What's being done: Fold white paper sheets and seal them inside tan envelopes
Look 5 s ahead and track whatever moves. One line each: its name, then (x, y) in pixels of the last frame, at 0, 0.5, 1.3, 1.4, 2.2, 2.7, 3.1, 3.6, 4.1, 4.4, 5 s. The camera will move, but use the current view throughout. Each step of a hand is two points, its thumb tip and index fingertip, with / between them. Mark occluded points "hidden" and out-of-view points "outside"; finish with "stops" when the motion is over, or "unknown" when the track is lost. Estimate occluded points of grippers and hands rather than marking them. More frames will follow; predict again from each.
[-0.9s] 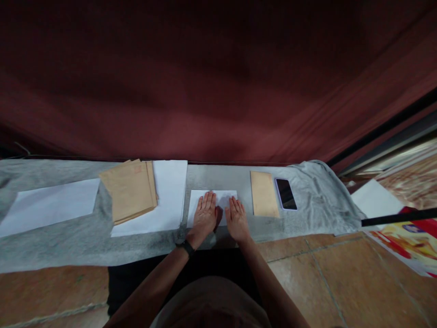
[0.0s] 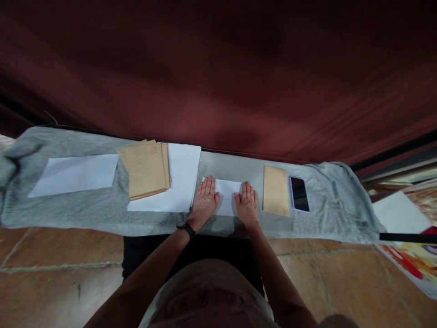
folded white paper sheet: (225, 198) (222, 199) (224, 198) (223, 198) (229, 191) (226, 195) (226, 195) (221, 193) (221, 194) (223, 193) (229, 183)
left hand: (216, 195)/(214, 180) (228, 214)/(232, 201) (218, 216)/(217, 199) (218, 217)/(217, 199) (214, 211)/(216, 195) (205, 214)/(214, 200) (204, 216)/(216, 206) (214, 214)/(220, 201) (211, 193)/(207, 184) (214, 186)/(211, 185) (209, 188)/(214, 186)
right hand: (236, 196)/(244, 184) (236, 199)/(240, 188) (241, 197)/(241, 187) (239, 189)/(237, 182) (246, 191)/(245, 196) (239, 208)/(237, 207) (242, 207)/(239, 202) (224, 207)/(224, 195) (233, 205)/(236, 192) (237, 203)/(240, 192) (245, 193)/(241, 186)

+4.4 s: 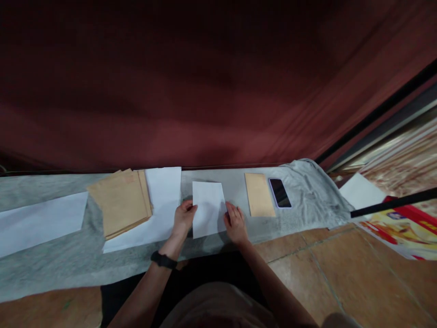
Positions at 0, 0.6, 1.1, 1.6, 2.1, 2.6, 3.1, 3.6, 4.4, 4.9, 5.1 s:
folded white paper sheet: (209, 208) (212, 196) (208, 215) stops
left hand: (199, 203)/(196, 203) (193, 206)/(198, 203) (205, 221)/(215, 211) (213, 204)/(210, 192) (204, 225)/(203, 212) (202, 243)/(210, 228) (203, 244)/(206, 227) (202, 243)/(199, 223) (198, 247)/(205, 232) (195, 238)/(201, 234) (197, 235)/(201, 235)
right hand: (225, 215)/(226, 203) (229, 203)/(224, 197) (228, 235)/(216, 221) (223, 236)/(216, 220) (226, 234)/(217, 220) (234, 228)/(222, 220) (204, 235)/(204, 219) (220, 229)/(219, 213) (222, 204)/(220, 194) (233, 219)/(224, 208) (231, 223)/(223, 216)

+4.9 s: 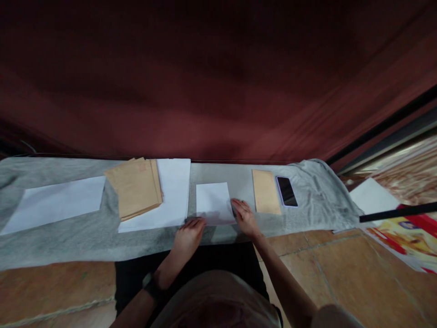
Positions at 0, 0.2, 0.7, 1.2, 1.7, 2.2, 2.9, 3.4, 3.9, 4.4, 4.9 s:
left hand: (201, 227)/(207, 224) (204, 224)/(207, 224) (204, 211)/(202, 202) (202, 205)/(201, 210) (201, 204)/(198, 204) (207, 205)/(206, 200) (212, 211)/(212, 196) (210, 205)/(204, 192) (221, 218)/(220, 204) (215, 226)/(216, 210) (210, 225)/(207, 209)
right hand: (238, 213)/(230, 202) (236, 216)/(229, 209) (234, 209)/(232, 212) (233, 205)/(233, 208) (232, 203)/(233, 206) (232, 202)/(233, 205) (210, 207)/(209, 195) (223, 204)/(226, 191) (225, 204)/(227, 192) (215, 213)/(214, 201) (220, 219)/(223, 204)

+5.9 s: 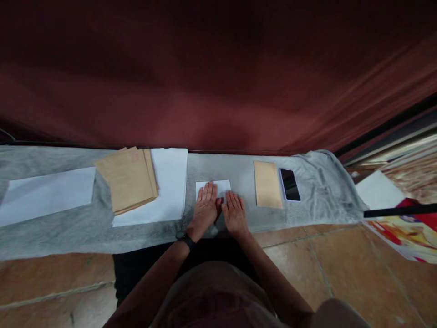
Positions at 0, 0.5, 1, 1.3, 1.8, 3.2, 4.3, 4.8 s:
left hand: (217, 201)/(215, 186) (215, 201)/(217, 186) (213, 199)/(210, 185) (210, 198)/(204, 184) (208, 199)/(205, 185) (216, 218)/(210, 199) (209, 218)/(206, 200) (217, 208)/(216, 192)
right hand: (223, 206)/(225, 194) (215, 197)/(217, 186) (219, 196)/(222, 184) (223, 195)/(226, 183) (215, 199)/(217, 186) (220, 200)/(223, 187) (210, 203)/(210, 190) (219, 199)/(220, 185)

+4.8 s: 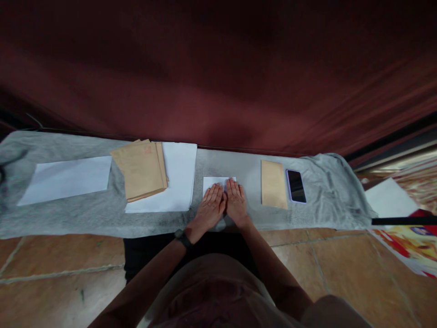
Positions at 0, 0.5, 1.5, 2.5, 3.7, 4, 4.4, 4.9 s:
left hand: (222, 203)/(222, 188) (220, 193)/(215, 179) (209, 188)/(205, 176) (206, 189)/(208, 172) (219, 211)/(220, 196) (212, 220)/(215, 203) (215, 205)/(218, 192) (218, 195)/(220, 183)
right hand: (225, 194)/(227, 182) (225, 194)/(230, 181) (229, 196)/(233, 184) (237, 197)/(238, 188) (222, 205)/(220, 193) (221, 204)/(223, 190) (222, 204)/(223, 190) (222, 192)/(218, 183)

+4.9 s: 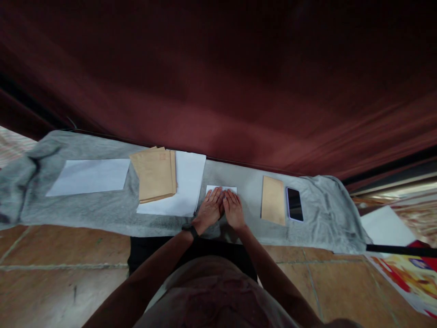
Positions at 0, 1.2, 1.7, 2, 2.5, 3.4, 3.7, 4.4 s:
left hand: (222, 205)/(225, 193) (227, 216)/(227, 201) (227, 226)/(227, 209) (226, 226)/(226, 214) (226, 225)/(226, 210) (226, 220)/(228, 207) (231, 214)/(235, 204) (235, 202)/(238, 190)
right hand: (226, 202)/(223, 193) (229, 201)/(234, 189) (226, 202)/(224, 193) (209, 207)/(204, 202) (212, 196)/(209, 187) (230, 220)/(229, 209) stops

